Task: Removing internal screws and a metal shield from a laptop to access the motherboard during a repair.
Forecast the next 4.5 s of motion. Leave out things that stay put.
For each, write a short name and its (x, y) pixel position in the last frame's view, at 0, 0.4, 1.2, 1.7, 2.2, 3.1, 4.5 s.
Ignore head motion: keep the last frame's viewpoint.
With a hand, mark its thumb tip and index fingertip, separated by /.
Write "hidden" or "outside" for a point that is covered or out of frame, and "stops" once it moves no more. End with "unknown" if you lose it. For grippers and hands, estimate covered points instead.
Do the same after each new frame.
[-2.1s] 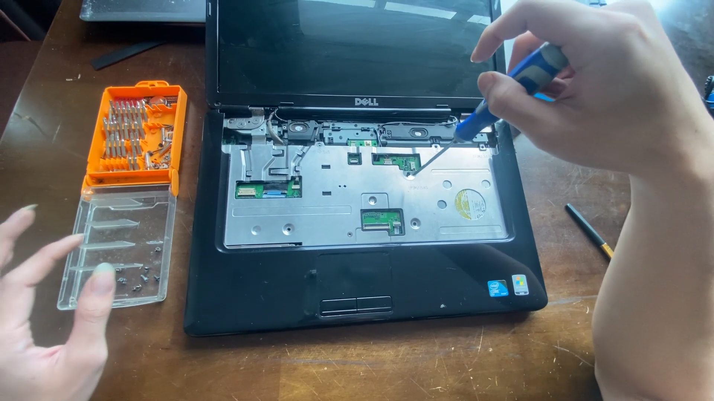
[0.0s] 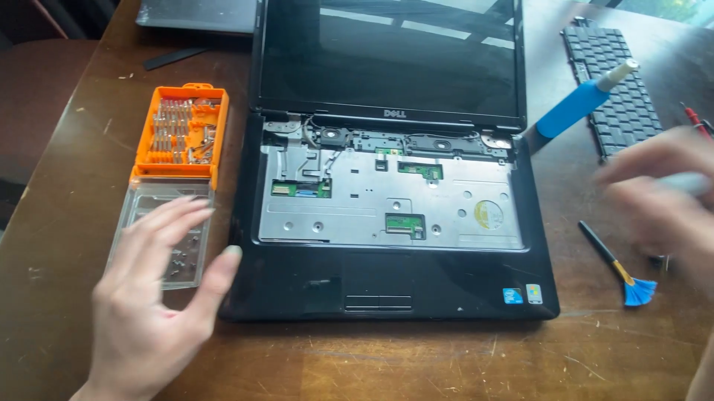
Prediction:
blue and grey screwdriver: (673, 192) (599, 207) (584, 202) (620, 203) (666, 220) outside outside
black laptop palm rest with metal shield: (385, 231) (384, 230) (388, 227) (395, 222) (407, 220) outside (666, 91)
left hand: (231, 255)/(208, 213) (299, 163)/(257, 126) (268, 163)/(235, 126) (246, 170)/(223, 116) (205, 188)/(194, 104) (112, 165)/(168, 73) (97, 149)/(145, 91)
right hand: (606, 185)/(593, 181) (518, 198)/(542, 185) (509, 205)/(540, 189) (536, 199)/(558, 185) (580, 219)/(578, 200) outside outside

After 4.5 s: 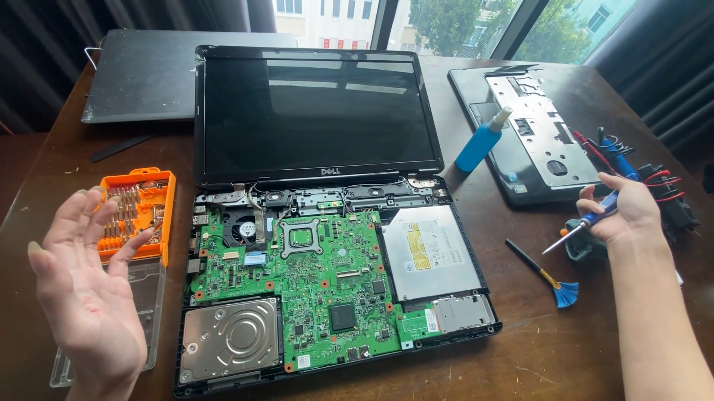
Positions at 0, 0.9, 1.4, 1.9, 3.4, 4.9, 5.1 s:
blue and grey screwdriver: (589, 219) (496, 195) (491, 209) (500, 213) (500, 213) hidden hidden
blue spray bottle: (482, 143) (482, 143) (482, 143) (478, 143) (546, 286) (492, 205) (492, 205)
left hand: (36, 258)/(85, 194) (268, 288)/(235, 220) (277, 298)/(248, 223) stops
right hand: (600, 180)/(608, 177) (488, 202)/(482, 187) (476, 204)/(487, 186) (475, 129)/(528, 112) (529, 287)/(549, 246) unknown

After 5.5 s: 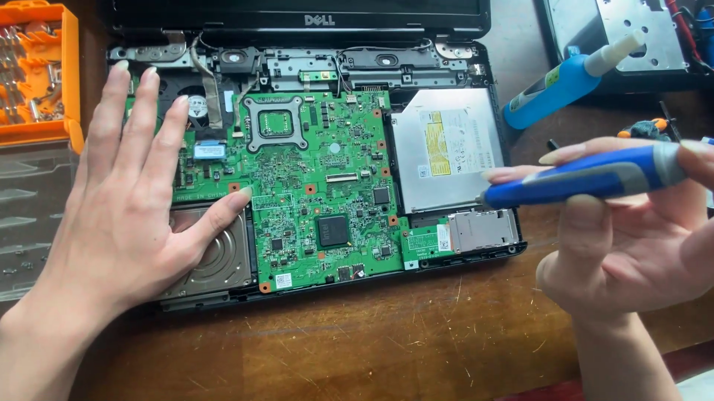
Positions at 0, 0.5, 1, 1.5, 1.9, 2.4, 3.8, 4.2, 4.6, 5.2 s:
right hand: (575, 193)/(693, 155) (557, 199)/(651, 149) (561, 193)/(630, 141) (558, 204)/(637, 147) (503, 185)/(556, 174) (552, 158)/(550, 144) (637, 151)/(534, 136) (640, 132)/(546, 132) (651, 145)/(559, 134) (683, 148)/(561, 138)

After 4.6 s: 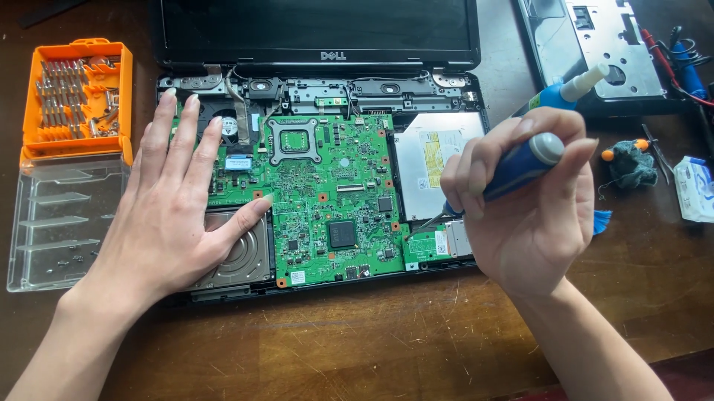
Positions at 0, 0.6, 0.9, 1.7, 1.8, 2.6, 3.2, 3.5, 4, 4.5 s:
blue and grey screwdriver: (498, 179) (504, 182) (506, 184) (505, 185) (506, 187) (508, 186) (508, 188) (510, 191) stops
right hand: (584, 149)/(522, 143) (604, 151)/(521, 145) (595, 146)/(522, 157) (603, 147)/(521, 163) (609, 151)/(519, 161) (605, 148)/(516, 167) (611, 150)/(520, 158) (607, 144)/(524, 170) (615, 153)/(521, 178) (612, 156)/(520, 170)

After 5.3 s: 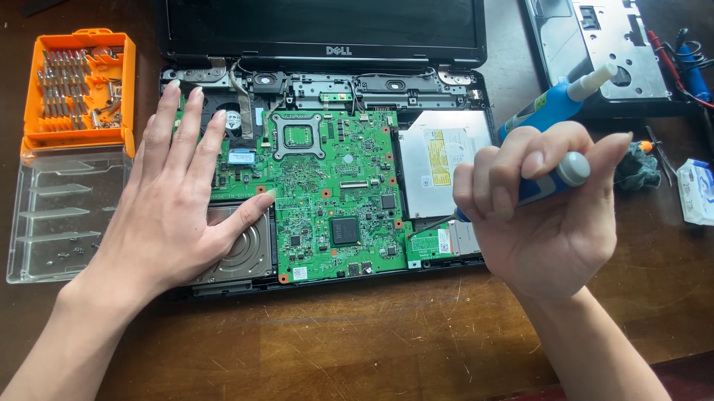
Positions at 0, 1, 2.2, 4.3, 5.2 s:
blue and grey screwdriver: (524, 190) (525, 189) (532, 183) (670, 224) (643, 184)
left hand: (269, 203)/(218, 108) (270, 203)/(219, 109) (269, 203)/(219, 109) (271, 306)/(267, 236) (472, 295)/(475, 259)
right hand: (630, 148)/(530, 168) (622, 158)/(547, 159) (657, 158)/(541, 162) outside/(696, 219) (653, 192)/outside

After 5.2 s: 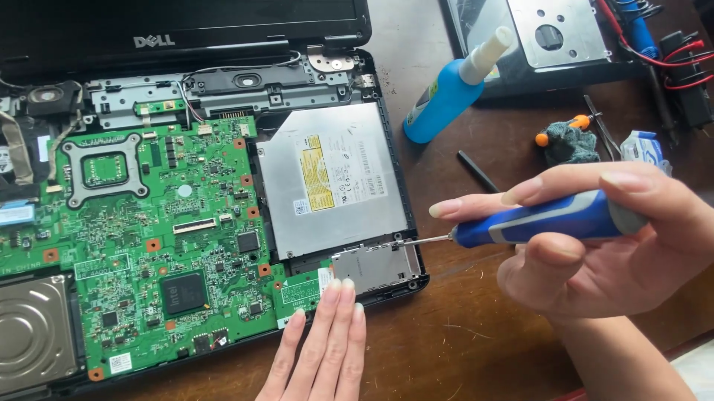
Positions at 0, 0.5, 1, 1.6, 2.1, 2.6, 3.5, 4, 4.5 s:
blue and grey screwdriver: (524, 224) (479, 202) (468, 242) (494, 209) (481, 210) (495, 218) (520, 213) (512, 211) (508, 210)
right hand: (538, 234)/(620, 181) (492, 217)/(508, 150) (519, 270)/(446, 212) (573, 212)/(540, 158) (543, 194)/(494, 163) (586, 200)/(521, 172) (566, 234)/(541, 169) (584, 222)/(525, 167) (602, 205)/(526, 162)

